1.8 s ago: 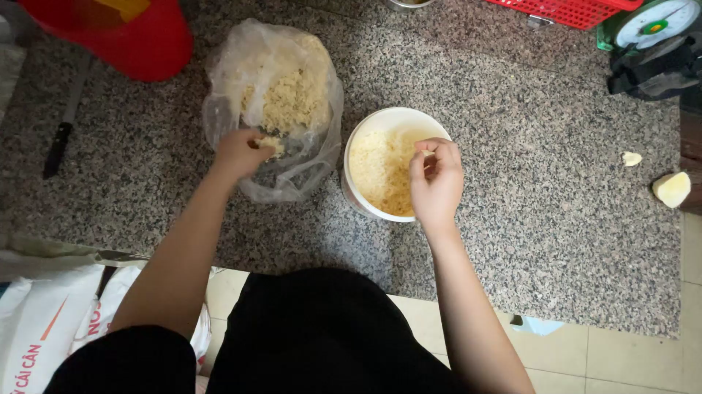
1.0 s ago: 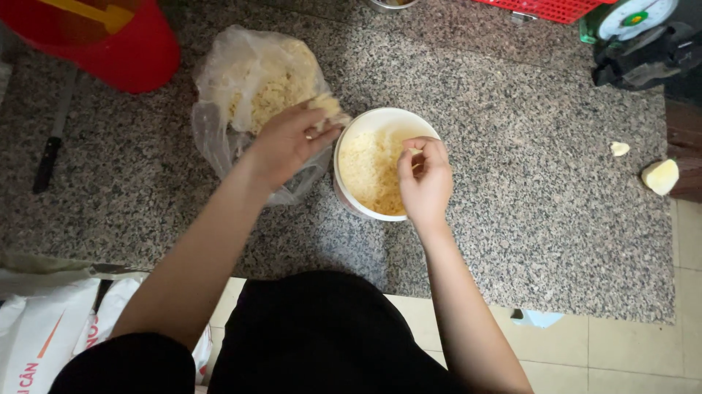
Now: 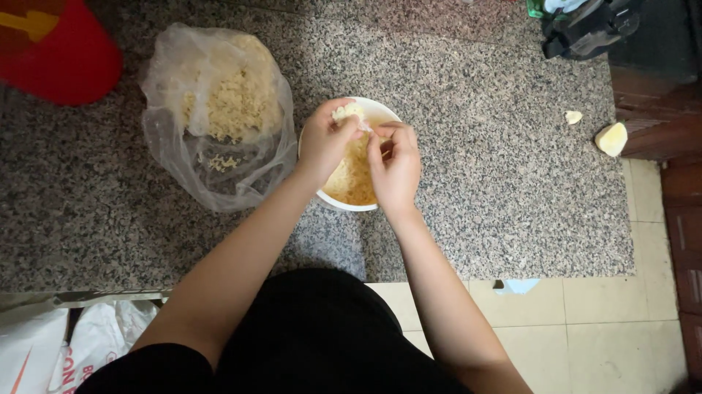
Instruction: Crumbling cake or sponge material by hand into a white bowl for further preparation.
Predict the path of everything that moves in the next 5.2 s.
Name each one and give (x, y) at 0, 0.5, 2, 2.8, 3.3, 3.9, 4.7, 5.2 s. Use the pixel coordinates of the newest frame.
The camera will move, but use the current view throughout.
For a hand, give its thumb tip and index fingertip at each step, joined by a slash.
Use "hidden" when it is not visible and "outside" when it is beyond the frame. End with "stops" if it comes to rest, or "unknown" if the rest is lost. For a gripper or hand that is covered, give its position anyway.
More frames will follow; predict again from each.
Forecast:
pale yellow clump of sponge shreds: (349, 114) (359, 126) stops
left hand: (355, 119)/(350, 101) (363, 122)/(366, 115) (365, 134)/(365, 129) (362, 123)/(367, 118) (353, 114)/(356, 110) (358, 130)/(353, 105) (371, 134)/(370, 132) (367, 134)/(367, 130)

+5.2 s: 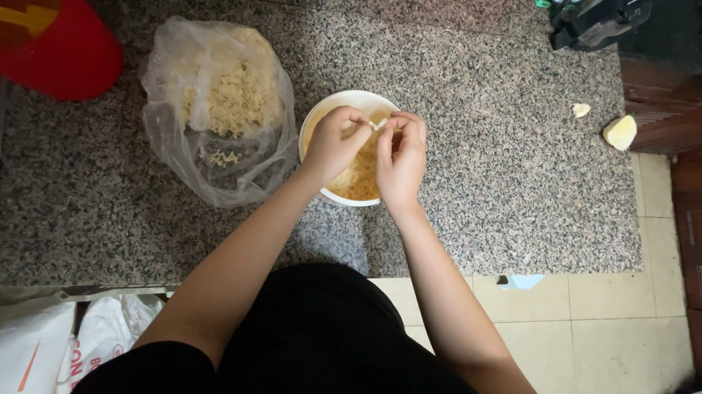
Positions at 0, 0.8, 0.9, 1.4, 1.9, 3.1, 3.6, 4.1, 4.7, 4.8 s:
pale yellow clump of sponge shreds: (358, 126) (358, 129) (358, 129) (357, 129) (354, 129) (354, 128) (354, 129) (354, 127) (344, 122) (348, 122)
left hand: (370, 129)/(369, 125) (374, 134)/(372, 130) (374, 135)/(372, 130) (374, 134)/(371, 130) (367, 133)/(368, 127) (370, 133)/(367, 126) (372, 136)/(369, 129) (371, 133)/(366, 128) (357, 119)/(358, 120) (363, 122)/(362, 123)
right hand: (388, 126)/(387, 127) (381, 125)/(380, 126) (381, 125)/(380, 126) (381, 125)/(380, 126) (375, 127)/(377, 127) (377, 128)/(377, 125) (385, 127)/(385, 130) (374, 129)/(376, 129) (386, 129)/(384, 128) (383, 128)/(383, 130)

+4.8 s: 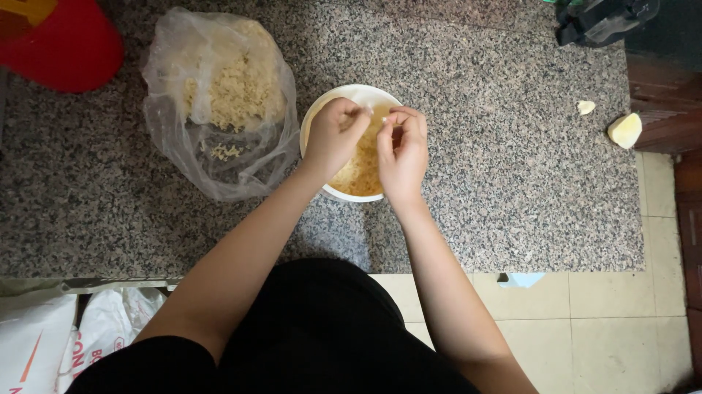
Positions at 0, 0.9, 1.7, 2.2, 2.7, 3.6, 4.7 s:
left hand: (367, 117)/(366, 119) (376, 128)/(373, 123) (371, 128)/(369, 122) (369, 128)/(367, 123) (368, 125)/(365, 117) (365, 124)/(365, 118) (373, 131)/(368, 126)

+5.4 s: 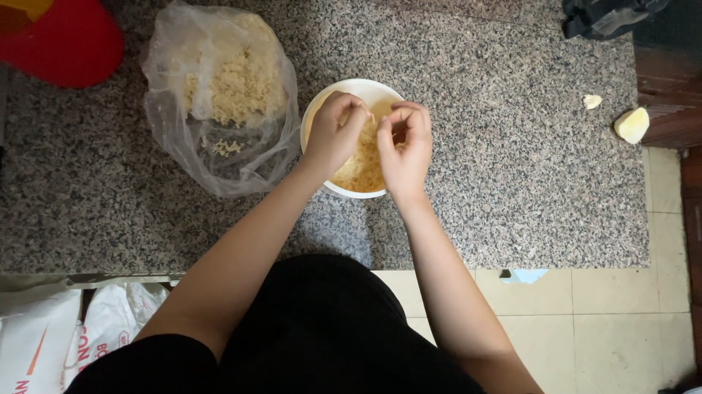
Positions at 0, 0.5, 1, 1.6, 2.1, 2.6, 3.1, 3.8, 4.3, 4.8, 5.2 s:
pale yellow clump of sponge shreds: (353, 116) (362, 115) (362, 117) (356, 115) (357, 115) (358, 117) (359, 116) (360, 117) (372, 118) stops
left hand: (366, 113)/(368, 117) (357, 98)/(363, 96) (356, 117)/(361, 93) (353, 113)/(359, 94) (350, 111)/(357, 94) (351, 113)/(358, 94) (352, 113)/(360, 95) (352, 114)/(359, 95) (375, 123)/(377, 118) (376, 127)/(374, 122) (372, 124)/(371, 122)
right hand: (384, 118)/(388, 122) (375, 124)/(376, 116) (386, 123)/(385, 125) (400, 122)/(393, 130) (378, 120)/(379, 116) (387, 120)/(385, 123) (366, 126)/(367, 117) (397, 113)/(393, 114) (392, 112)/(388, 112) (385, 112)/(383, 112) (397, 113)/(395, 114)

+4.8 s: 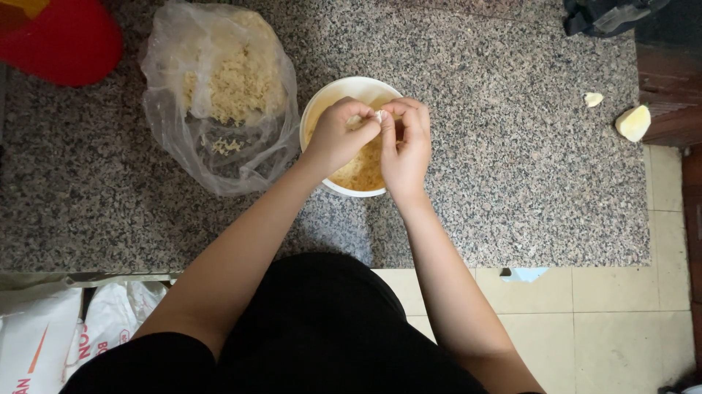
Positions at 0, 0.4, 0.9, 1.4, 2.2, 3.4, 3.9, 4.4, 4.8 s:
pale yellow clump of sponge shreds: (373, 116) (375, 115) (375, 112) (374, 114) (373, 110) (361, 111) (357, 108) stops
left hand: (377, 125)/(375, 120) (374, 122)/(373, 119) (369, 117)/(370, 114) (377, 122)/(379, 115) (371, 115)/(376, 112) (355, 111)/(361, 87) (360, 115)/(363, 90) (351, 109)/(361, 88) (344, 107)/(352, 83)
right hand: (387, 110)/(385, 110) (399, 111)/(396, 111) (409, 111)/(404, 110) (391, 110)/(388, 109) (383, 113)/(385, 106) (364, 127)/(370, 116) (388, 114)/(387, 113) (365, 135)/(364, 122) (373, 118)/(375, 121)

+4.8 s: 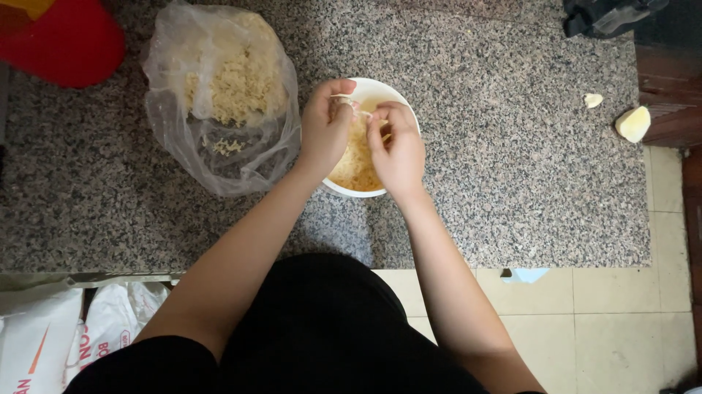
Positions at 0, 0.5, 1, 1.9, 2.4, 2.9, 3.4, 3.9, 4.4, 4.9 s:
pale yellow clump of sponge shreds: (354, 106) (361, 112) (363, 112) (366, 112) (359, 119) (359, 115) (357, 114) (361, 118) (365, 114) (373, 113)
left hand: (342, 108)/(351, 84) (372, 118)/(370, 115) (369, 123)/(369, 120) (363, 116)/(367, 112) (353, 105)/(363, 98) (357, 118)/(358, 93) (354, 114)/(357, 91) (352, 113)/(357, 90) (352, 113)/(356, 91) (374, 118)/(372, 115)
right hand: (371, 118)/(374, 121) (371, 117)/(377, 117) (375, 119)/(377, 117) (377, 119)/(379, 117) (372, 121)/(374, 116) (370, 122)/(372, 120) (389, 118)/(393, 107) (372, 120)/(373, 121) (391, 114)/(388, 115) (385, 111)/(385, 113)

